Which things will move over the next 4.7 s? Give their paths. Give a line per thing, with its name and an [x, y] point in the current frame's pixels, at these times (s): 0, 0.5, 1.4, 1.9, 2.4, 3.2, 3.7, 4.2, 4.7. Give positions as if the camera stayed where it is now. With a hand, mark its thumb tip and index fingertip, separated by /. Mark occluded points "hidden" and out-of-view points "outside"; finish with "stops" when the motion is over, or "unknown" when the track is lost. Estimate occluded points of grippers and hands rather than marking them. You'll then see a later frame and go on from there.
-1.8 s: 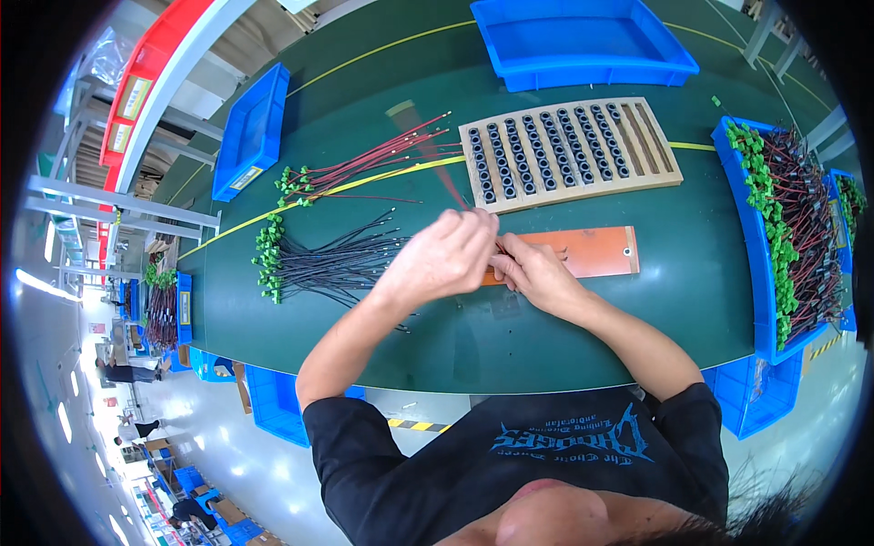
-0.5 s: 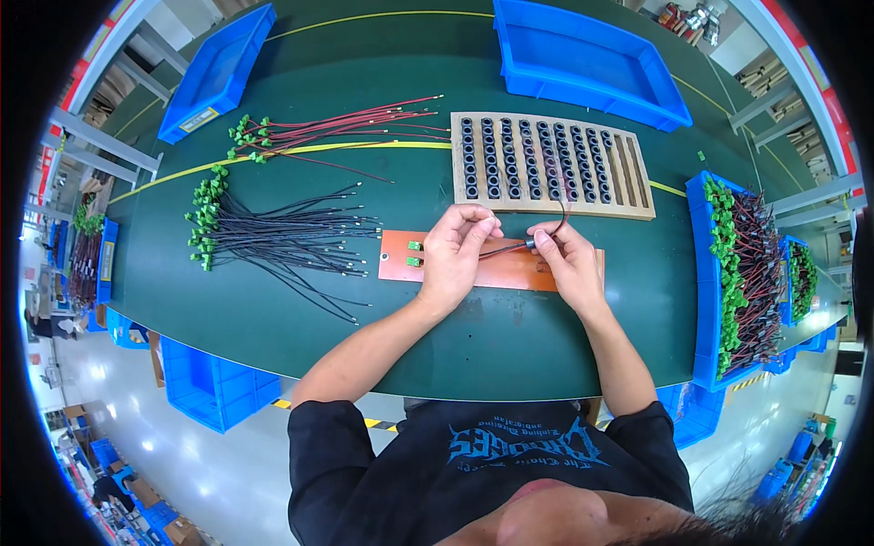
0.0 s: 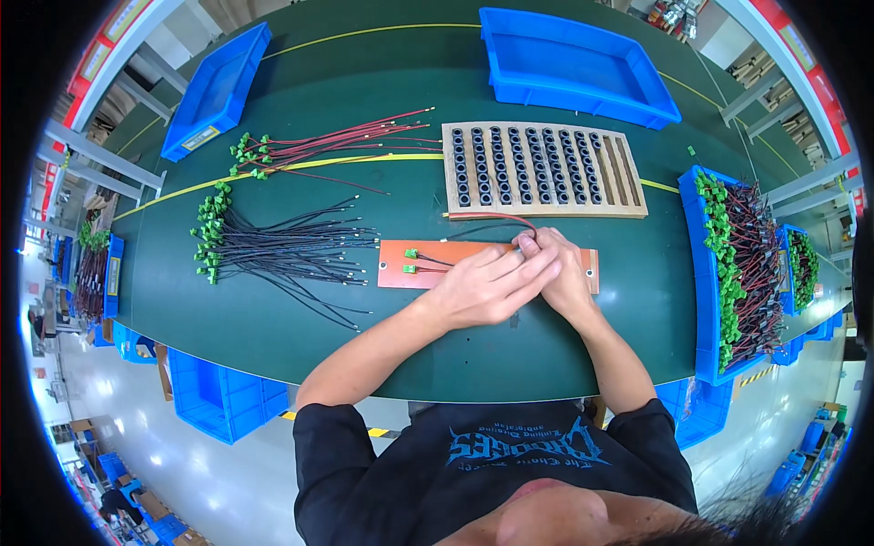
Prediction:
red and black wire pair with green connectors: [527, 227] [517, 237] [518, 225] [518, 229] [505, 244] stops
left hand: [519, 280]/[539, 261] [476, 219]/[486, 201] [492, 228]/[488, 222] [488, 231]/[485, 227] [493, 253]/[482, 247] [497, 263]/[482, 265] [500, 263]/[486, 266] [499, 260]/[486, 261] [495, 253]/[483, 251]

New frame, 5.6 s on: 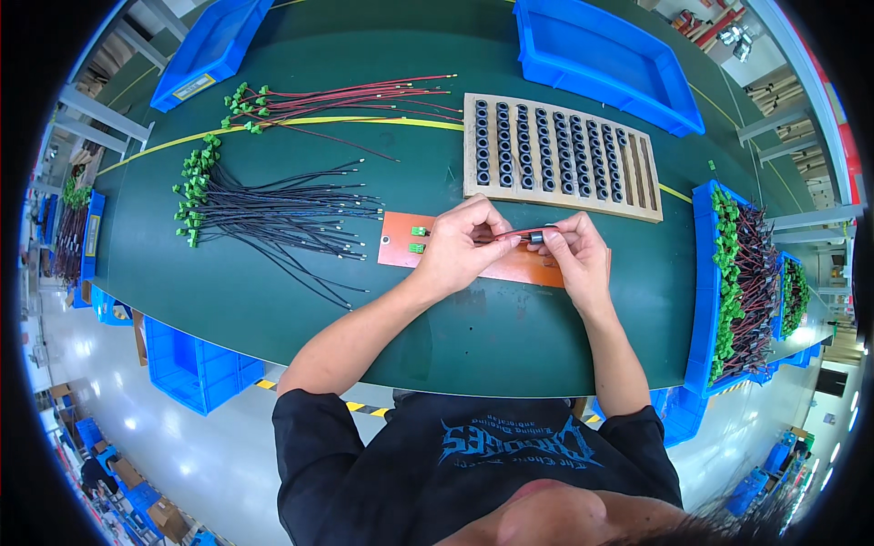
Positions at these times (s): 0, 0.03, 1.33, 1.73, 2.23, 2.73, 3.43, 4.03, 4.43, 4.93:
red and black wire pair with green connectors: [516, 233] [516, 233] [547, 213] [539, 218] [522, 220] [523, 217] [515, 225] stops
black cylindrical ferrite core: [535, 236] [535, 236] [536, 242] [526, 243] [521, 244] [517, 244] [524, 243] stops
left hand: [511, 242]/[497, 238] [511, 242]/[497, 239] [499, 220]/[497, 206] [428, 181]/[447, 152] [511, 251]/[542, 225] [458, 172]/[479, 138] [488, 236]/[494, 232] [506, 248]/[502, 246] [499, 242]/[496, 240] [505, 249]/[505, 241]
right hand: [548, 230]/[552, 232] [548, 230]/[552, 232] [546, 230]/[532, 231] [537, 229]/[525, 229] [530, 235]/[524, 228] [525, 234]/[520, 232] [535, 229]/[522, 226] [536, 230]/[523, 227] [538, 228]/[538, 229] [538, 228]/[540, 232]

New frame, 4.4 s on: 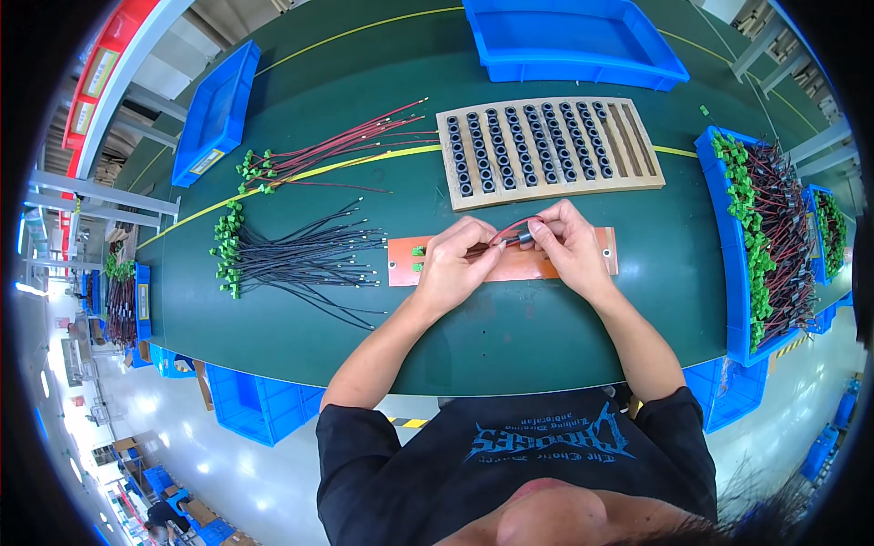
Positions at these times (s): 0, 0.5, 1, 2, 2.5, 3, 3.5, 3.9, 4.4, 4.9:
red and black wire pair with green connectors: [511, 228] [513, 230] [521, 229] [517, 237] [512, 217] [510, 218] [514, 228] [521, 245] [518, 230] [518, 234]
left hand: [497, 245]/[493, 244] [504, 251]/[502, 244] [512, 252]/[509, 242] [506, 250]/[501, 248] [502, 246]/[496, 240] [503, 249]/[498, 242] [510, 253]/[497, 250] [514, 266]/[506, 262] [516, 254]/[501, 251] [519, 255]/[506, 253]
right hand: [533, 224]/[535, 224] [534, 224]/[539, 227] [537, 223]/[542, 224] [537, 227]/[546, 229] [537, 237]/[531, 214] stops

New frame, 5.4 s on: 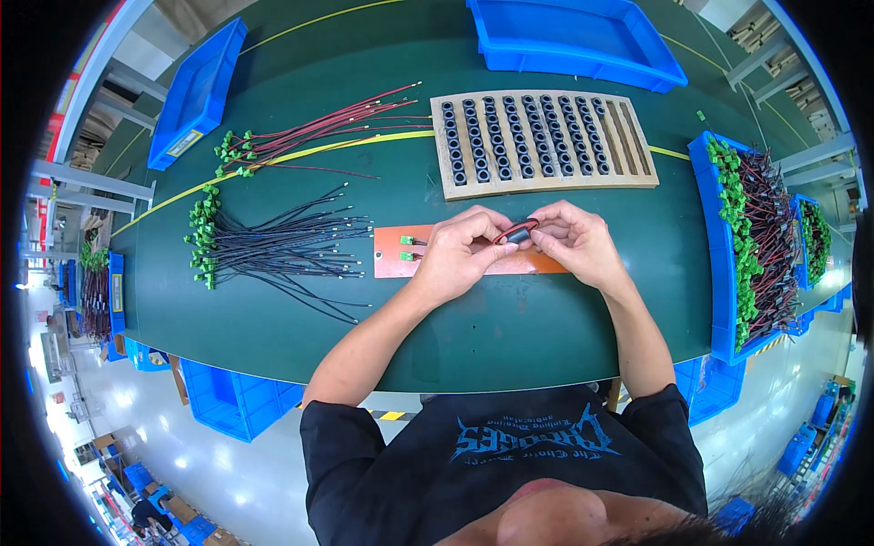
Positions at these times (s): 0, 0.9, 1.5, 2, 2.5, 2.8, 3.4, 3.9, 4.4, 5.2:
red and black wire pair with green connectors: [513, 227] [509, 223] [518, 228] [518, 252] [518, 250] [519, 251] [519, 255] [517, 254] [523, 237] [521, 246]
left hand: [512, 248]/[498, 245] [501, 245]/[486, 241] [511, 249]/[501, 236] [531, 238]/[532, 236] [524, 237]/[528, 236] [524, 239]/[527, 238] [530, 241]/[535, 236] [527, 237]/[532, 233] [513, 226]/[518, 219] [499, 252]/[507, 239]
right hand: [536, 234]/[531, 222] [537, 231]/[529, 225] [559, 210]/[551, 205] [547, 230]/[544, 219] [542, 227]/[538, 225] [551, 223]/[541, 218] [546, 226]/[535, 222] [545, 229]/[534, 225] [547, 223]/[538, 222] [550, 238]/[555, 241]

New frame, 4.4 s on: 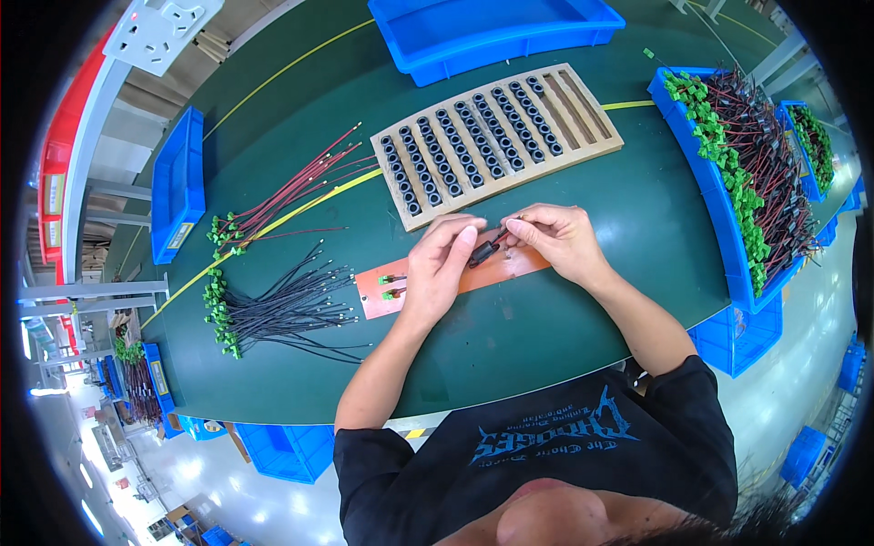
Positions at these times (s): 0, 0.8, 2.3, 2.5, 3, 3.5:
left hand: [478, 238]/[482, 228] [475, 264]/[477, 251] [486, 274]/[475, 271] [487, 272]/[477, 268] [483, 273]/[478, 254] [490, 270]/[486, 254]
right hand: [510, 225]/[504, 225] [521, 236]/[529, 237] [538, 233]/[549, 237] [544, 228]/[559, 233] [546, 229]/[557, 232] [539, 232]/[543, 234]

